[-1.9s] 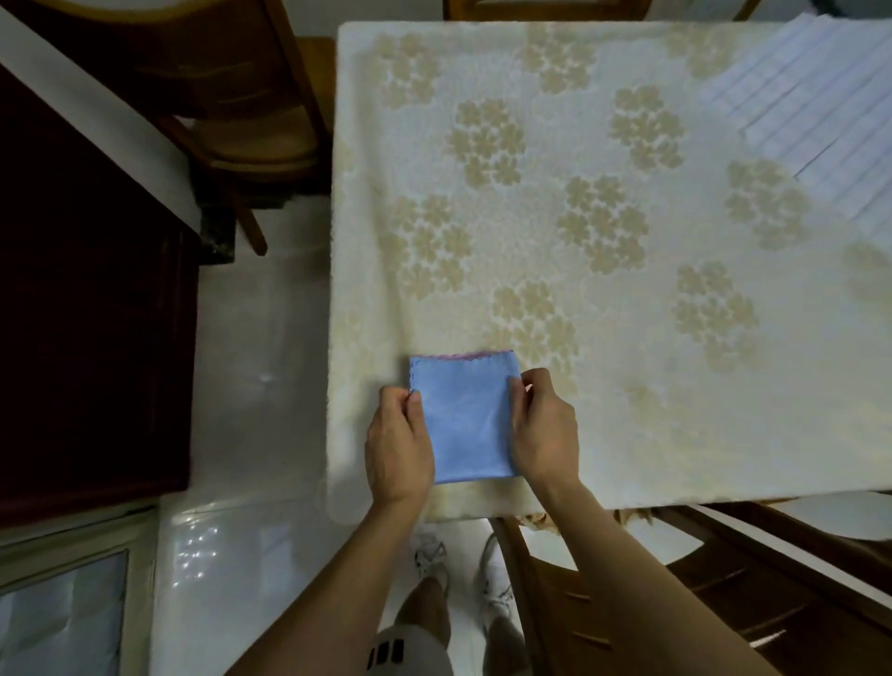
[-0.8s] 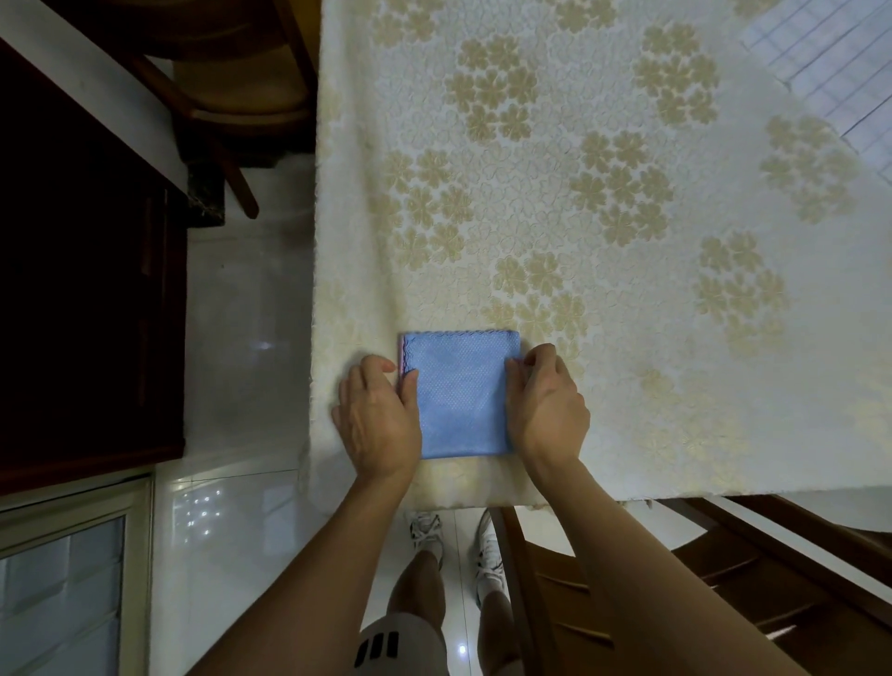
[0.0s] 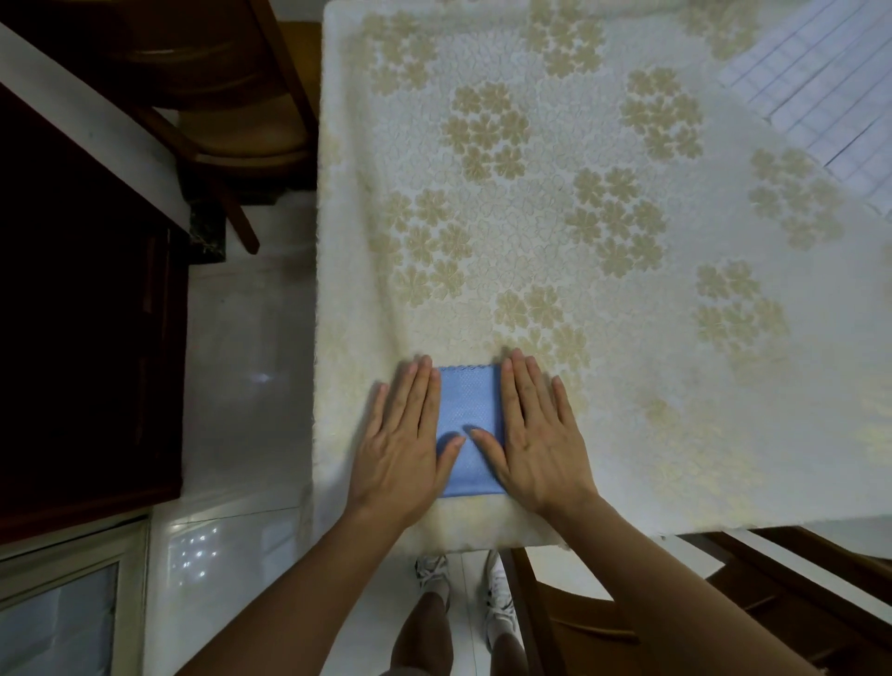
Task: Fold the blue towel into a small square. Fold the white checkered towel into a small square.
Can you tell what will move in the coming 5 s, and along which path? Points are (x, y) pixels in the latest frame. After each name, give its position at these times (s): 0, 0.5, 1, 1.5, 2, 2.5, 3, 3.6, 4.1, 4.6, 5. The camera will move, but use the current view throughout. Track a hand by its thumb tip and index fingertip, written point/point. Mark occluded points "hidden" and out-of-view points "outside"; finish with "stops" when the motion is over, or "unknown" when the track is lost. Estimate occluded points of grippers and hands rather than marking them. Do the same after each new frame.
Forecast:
left hand: (459, 431)/(426, 373) (445, 443)/(414, 380) (578, 421)/(570, 301) outside outside unknown
right hand: (477, 428)/(512, 366) (489, 440)/(521, 374) (746, 421)/(804, 316) outside outside unknown

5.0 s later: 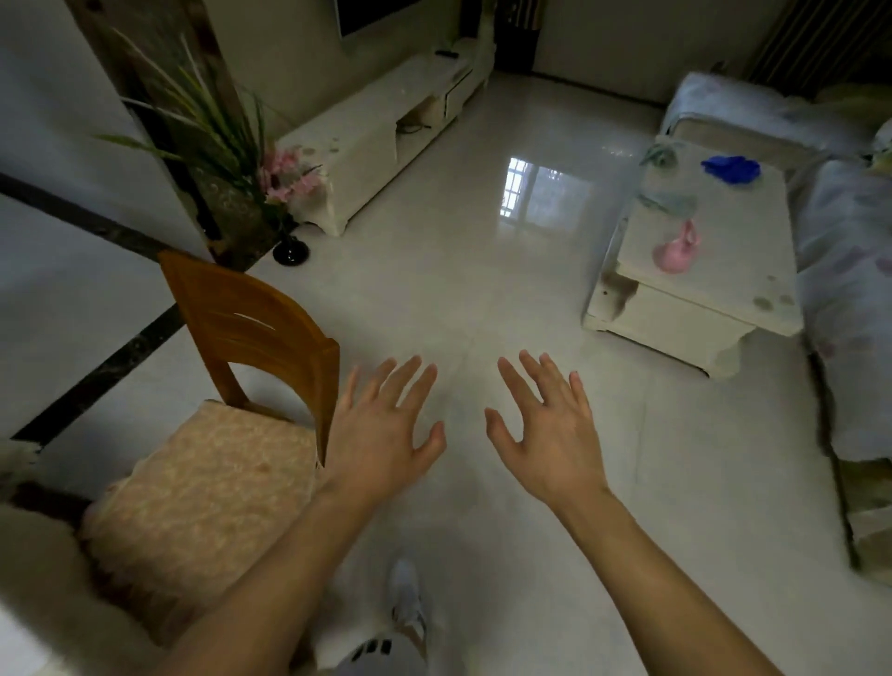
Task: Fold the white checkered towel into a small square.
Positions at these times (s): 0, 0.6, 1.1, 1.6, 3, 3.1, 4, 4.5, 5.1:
left hand: (444, 418)/(429, 372) (405, 261)/(392, 235) (404, 166)/(383, 146) (337, 143)/(307, 130) (75, 116)/(30, 120) (63, 116)/(17, 121) outside outside outside
right hand: (493, 411)/(507, 366) (438, 248)/(449, 222) (439, 156)/(437, 137) (359, 133)/(347, 113) (80, 106)/(48, 104) (64, 105)/(30, 104) outside outside outside

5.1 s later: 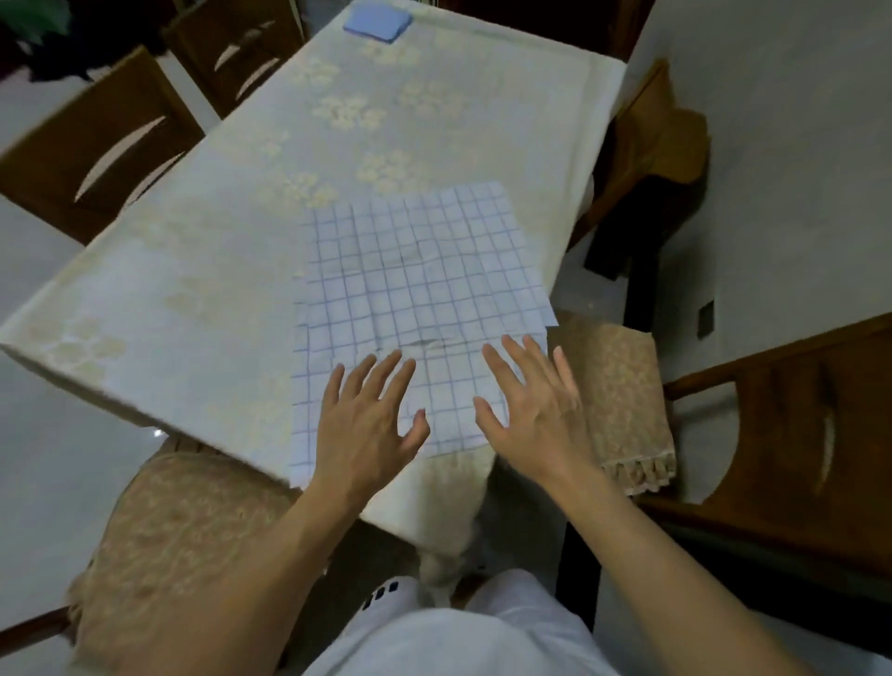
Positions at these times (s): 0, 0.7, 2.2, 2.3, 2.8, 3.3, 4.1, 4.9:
white towel with black checks: (424, 268) (424, 268) (404, 266) (401, 271) (402, 332) (430, 411) (405, 382) (397, 372)
left hand: (424, 410)/(406, 363) (372, 372)/(364, 348) (347, 346)/(341, 336) (342, 350)/(336, 342) (333, 431)/(327, 423) (352, 520)/(345, 524) (292, 374)/(290, 369) (324, 406)/(319, 390)
right hand: (481, 398)/(495, 349) (501, 337)/(496, 313) (492, 315)/(494, 320) (498, 319)/(498, 324) (511, 381)/(516, 383) (556, 435)/(557, 431) (494, 316)/(478, 308) (449, 347)/(452, 341)

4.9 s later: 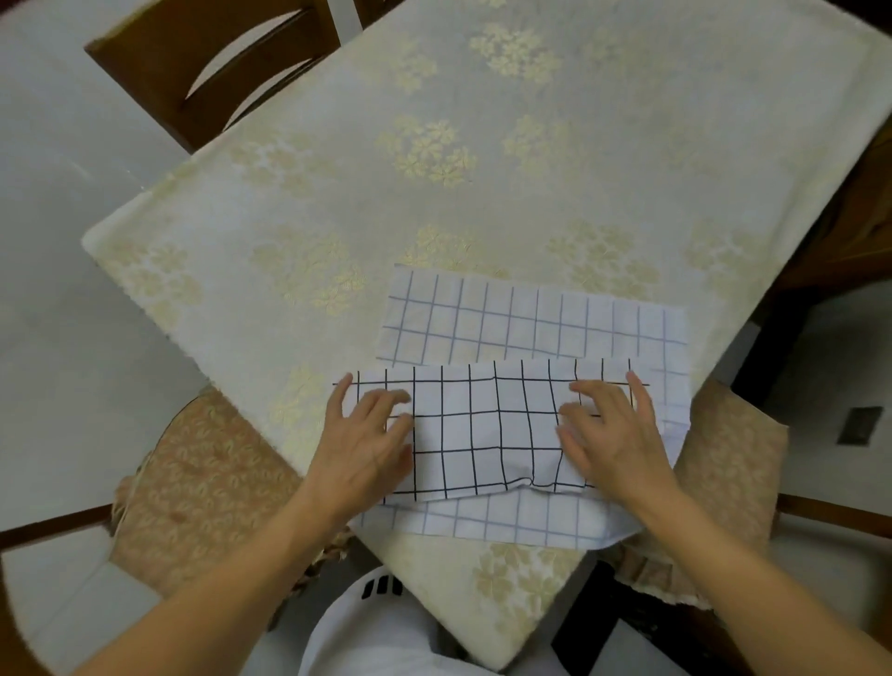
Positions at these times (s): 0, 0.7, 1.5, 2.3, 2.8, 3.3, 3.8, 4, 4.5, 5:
white towel with black checks: (491, 425) (493, 431) (490, 428) (495, 452) stops
left hand: (397, 447)/(397, 427) (457, 495)/(449, 487) (450, 489)/(439, 487) (455, 447)/(439, 393) (407, 438)/(381, 386) (481, 455)/(463, 400) (350, 440)/(317, 395) (323, 456)/(290, 421) (327, 497)/(298, 491) (337, 502)/(311, 512)
right hand: (568, 421)/(573, 413) (558, 486)/(564, 489) (566, 480)/(569, 488) (474, 437)/(494, 381) (581, 431)/(610, 382) (493, 445)/(517, 389) (518, 426)/(526, 375) (463, 414)/(457, 375) (386, 428)/(356, 420) (358, 424)/(332, 423)

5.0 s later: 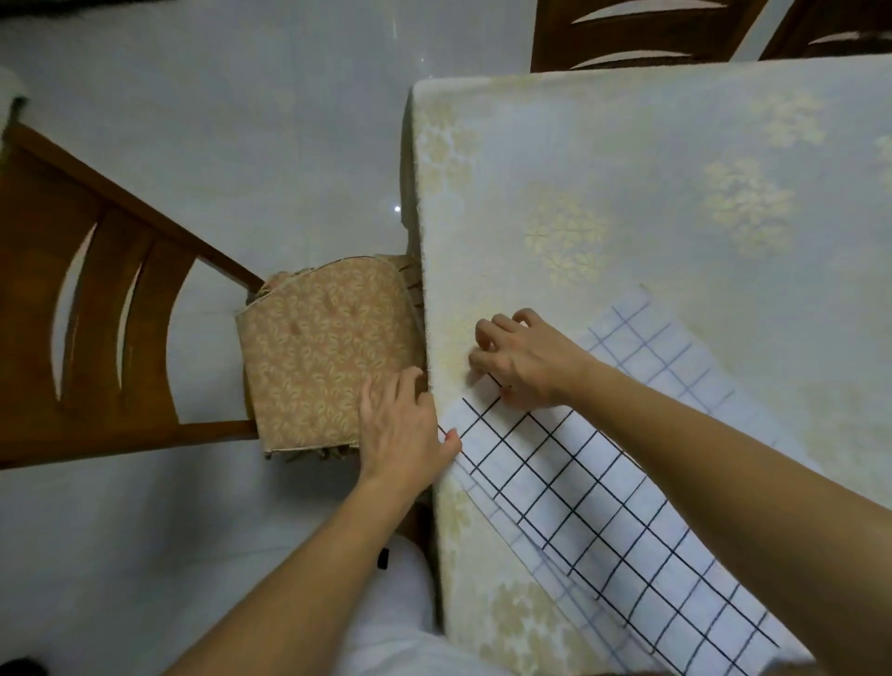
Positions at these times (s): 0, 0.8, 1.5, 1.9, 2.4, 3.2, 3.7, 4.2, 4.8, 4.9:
white towel with black checks: (606, 530) (613, 524) (602, 487) (548, 366) (653, 68) (589, 485) (581, 507) (581, 454) (568, 415) (567, 413)
left hand: (451, 432)/(423, 420) (458, 422)/(442, 412) (451, 369)/(443, 366) (466, 187)/(453, 180) outside (547, 658)/(544, 650) outside (531, 442)/(526, 435) (516, 329)/(514, 325) (513, 328)/(509, 324)
right hand: (512, 388)/(492, 369) (513, 395)/(501, 385) (535, 334)/(537, 335) (580, 196)/(580, 191) outside (661, 634)/(660, 625) (657, 666)/(661, 662) (660, 455)/(663, 453) (622, 347)/(621, 345) (619, 345)/(619, 343)

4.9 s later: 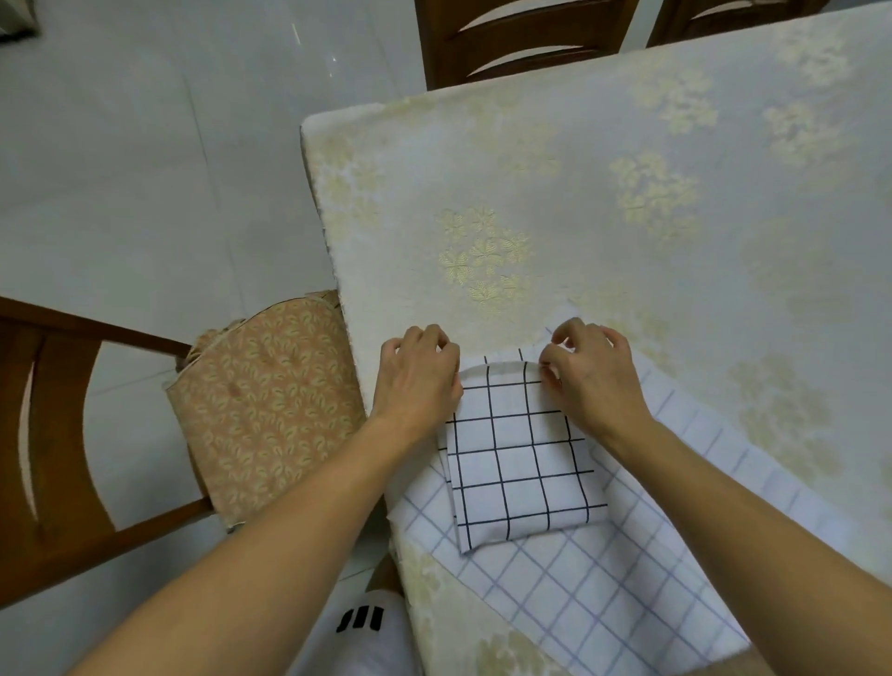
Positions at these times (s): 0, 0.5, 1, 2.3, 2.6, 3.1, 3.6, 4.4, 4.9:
left hand: (446, 373)/(442, 368) (430, 369)/(429, 362) (446, 380)/(436, 335) (513, 524)/(479, 457) (504, 528)/(466, 461) (494, 520)/(459, 451) (479, 424)/(446, 361) (476, 430)/(454, 370) (470, 546)/(464, 513)
right hand: (556, 369)/(555, 367) (556, 358)/(547, 351) (536, 368)/(541, 337) (512, 497)/(544, 434) (522, 504)/(555, 439) (530, 509)/(552, 441) (502, 407)/(521, 354) (517, 408)/(523, 359) (572, 518)/(567, 505)

